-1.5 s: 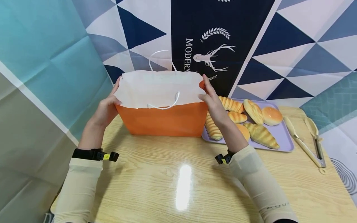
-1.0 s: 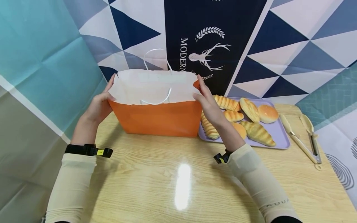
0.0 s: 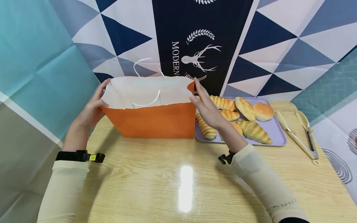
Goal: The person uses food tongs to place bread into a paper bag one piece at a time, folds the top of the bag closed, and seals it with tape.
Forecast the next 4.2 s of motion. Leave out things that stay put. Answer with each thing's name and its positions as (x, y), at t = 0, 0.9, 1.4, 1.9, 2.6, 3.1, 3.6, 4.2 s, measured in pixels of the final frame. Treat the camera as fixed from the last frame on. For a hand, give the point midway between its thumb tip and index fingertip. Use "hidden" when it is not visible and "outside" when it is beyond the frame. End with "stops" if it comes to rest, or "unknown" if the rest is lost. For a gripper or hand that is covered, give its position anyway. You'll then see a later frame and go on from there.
cream food tongs: (301, 135) (301, 135) (301, 135) (301, 135) (297, 132) (296, 132) (302, 131) (311, 129)
left hand: (114, 91) (113, 89) (115, 86) (121, 89) (121, 89) (121, 89) (121, 89) (124, 89)
right hand: (199, 86) (269, 103) (305, 112) (318, 129) (311, 133) (308, 138) unknown

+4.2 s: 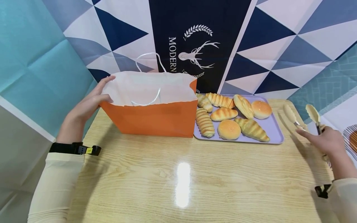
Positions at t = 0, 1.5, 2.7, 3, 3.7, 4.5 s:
cream food tongs: (310, 128) (266, 119) (262, 118) (262, 117) (259, 109) (241, 94)
oval yellow bread with orange streak: (244, 107) (244, 107) (243, 107) (243, 106) (236, 93) (209, 71)
right hand: (315, 136) (272, 127) (268, 125) (267, 122) (265, 115) (247, 101)

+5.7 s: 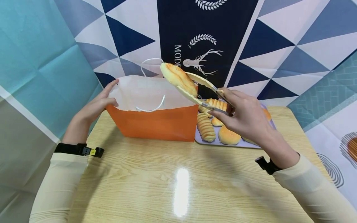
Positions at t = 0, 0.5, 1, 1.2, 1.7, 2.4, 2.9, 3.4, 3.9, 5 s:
cream food tongs: (213, 99) (210, 100) (209, 102) (209, 103) (210, 103) (231, 107) (249, 122) (252, 139) (252, 143) (250, 143)
oval yellow bread with orange streak: (179, 79) (177, 80) (175, 84) (176, 86) hidden hidden hidden hidden hidden hidden
right hand: (218, 103) (217, 104) (216, 106) (216, 107) (218, 110) (238, 116) (258, 134) (259, 147) stops

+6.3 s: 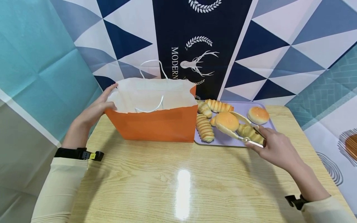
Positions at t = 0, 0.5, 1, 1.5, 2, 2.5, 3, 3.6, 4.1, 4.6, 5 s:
cream food tongs: (249, 133) (244, 114) (226, 99) (210, 94) (196, 93) (187, 94) (185, 94) (200, 91) (225, 94) (250, 102) (267, 109)
round golden bun: (226, 122) (220, 103) (199, 85) (182, 85) (170, 89) (165, 93) hidden hidden hidden hidden hidden
right hand: (256, 139) (253, 125) (236, 107) (218, 99) (204, 96) (196, 97) (195, 98) (207, 94) (235, 101) (259, 111) (274, 117)

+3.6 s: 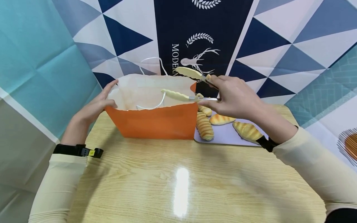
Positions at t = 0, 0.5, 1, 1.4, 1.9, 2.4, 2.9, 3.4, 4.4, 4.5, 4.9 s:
cream food tongs: (201, 89) (227, 92) (251, 100) (267, 107) (276, 111) (274, 115) (271, 119) (271, 119) (266, 108) (264, 107) (258, 100)
round golden bun: (258, 114) (258, 114) (258, 114) (258, 114) (258, 114) (258, 114) (258, 113) (258, 113) (252, 101) (250, 99) (241, 92)
right hand: (208, 92) (236, 98) (260, 110) (275, 116) (283, 115) (282, 123) (279, 125) (279, 127) (276, 117) (275, 115) (266, 105)

